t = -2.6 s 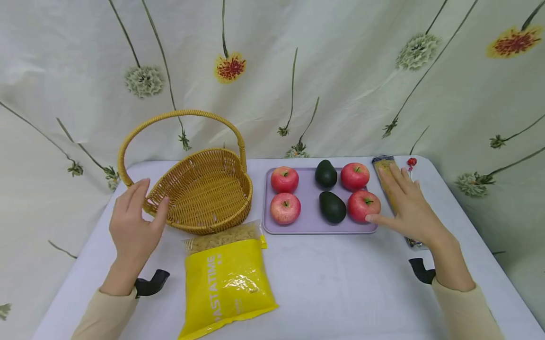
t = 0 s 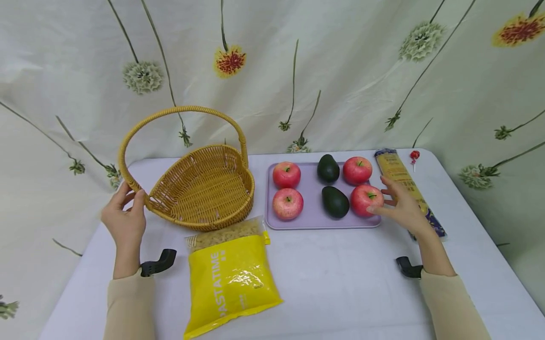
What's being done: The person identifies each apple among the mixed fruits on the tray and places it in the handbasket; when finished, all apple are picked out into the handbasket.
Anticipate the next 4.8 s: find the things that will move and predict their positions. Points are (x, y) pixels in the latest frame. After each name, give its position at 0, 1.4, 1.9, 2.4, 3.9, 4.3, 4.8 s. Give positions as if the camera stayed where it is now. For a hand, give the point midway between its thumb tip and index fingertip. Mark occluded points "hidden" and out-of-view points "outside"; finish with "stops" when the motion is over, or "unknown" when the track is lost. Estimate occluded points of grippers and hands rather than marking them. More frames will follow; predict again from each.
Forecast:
red apple: (366, 200) (366, 200) (364, 188) (321, 169) (204, 180) (202, 184) (200, 185)
right hand: (362, 190) (357, 197) (354, 185) (312, 168) (193, 177) (190, 182) (191, 182)

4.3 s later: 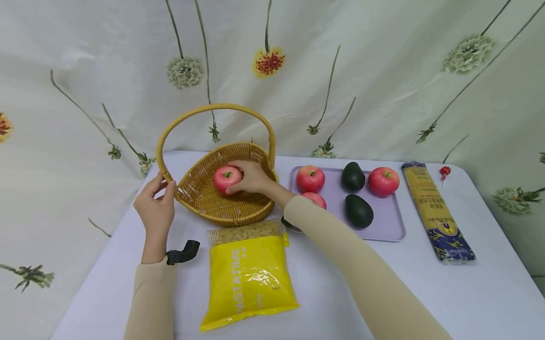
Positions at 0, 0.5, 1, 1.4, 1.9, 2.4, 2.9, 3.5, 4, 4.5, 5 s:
right hand: (217, 177) (217, 177) (217, 177) (219, 173) (232, 165) (272, 169) (324, 167) (379, 157) (387, 162) (384, 166) (379, 171)

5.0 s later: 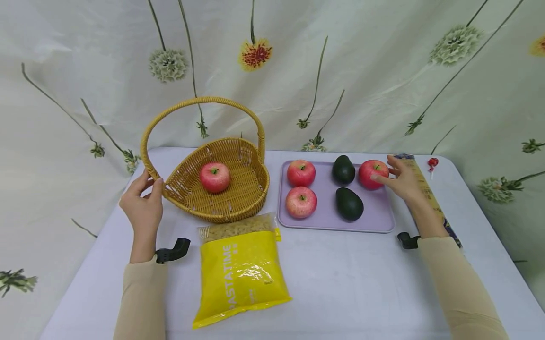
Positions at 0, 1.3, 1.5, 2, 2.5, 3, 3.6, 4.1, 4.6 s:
red apple: (373, 174) (373, 174) (372, 174) (373, 169) (360, 166) (320, 162) (257, 173) (230, 184) (224, 191)
right hand: (368, 164) (365, 169) (365, 169) (367, 163) (353, 161) (313, 159) (249, 170) (221, 181) (215, 187)

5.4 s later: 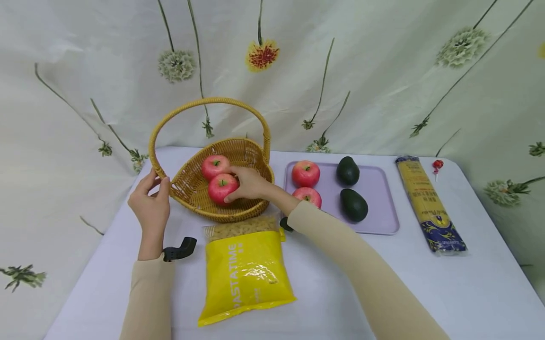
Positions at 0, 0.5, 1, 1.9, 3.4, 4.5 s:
right hand: (213, 185) (209, 186) (208, 185) (235, 175) (307, 183) (297, 196)

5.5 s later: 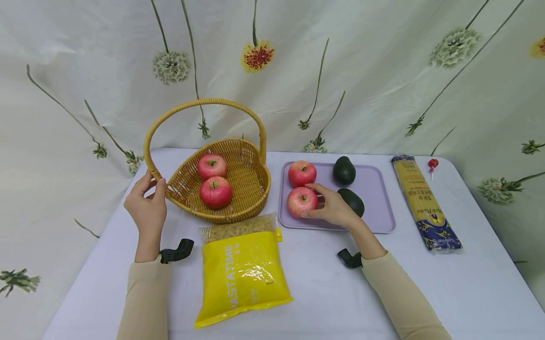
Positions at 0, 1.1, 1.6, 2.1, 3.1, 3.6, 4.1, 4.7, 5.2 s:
pinkish red apple: (302, 202) (265, 172) (241, 166) (235, 163) stops
right hand: (293, 200) (258, 170) (231, 163) (226, 159) (227, 157) (229, 158) (230, 161) (257, 160) (287, 153)

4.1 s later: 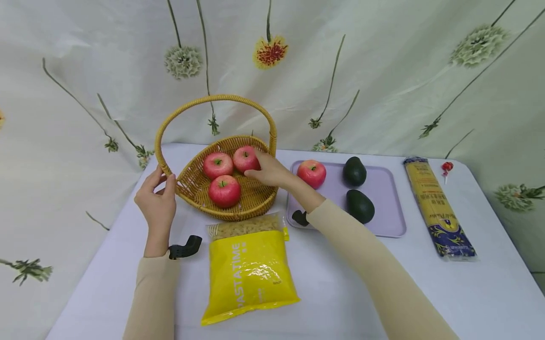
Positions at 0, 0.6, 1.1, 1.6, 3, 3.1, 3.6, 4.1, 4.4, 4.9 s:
right hand: (239, 159) (267, 158) (298, 152) (309, 154) (305, 165) (304, 166) (304, 167) (303, 170) (303, 170) (305, 165)

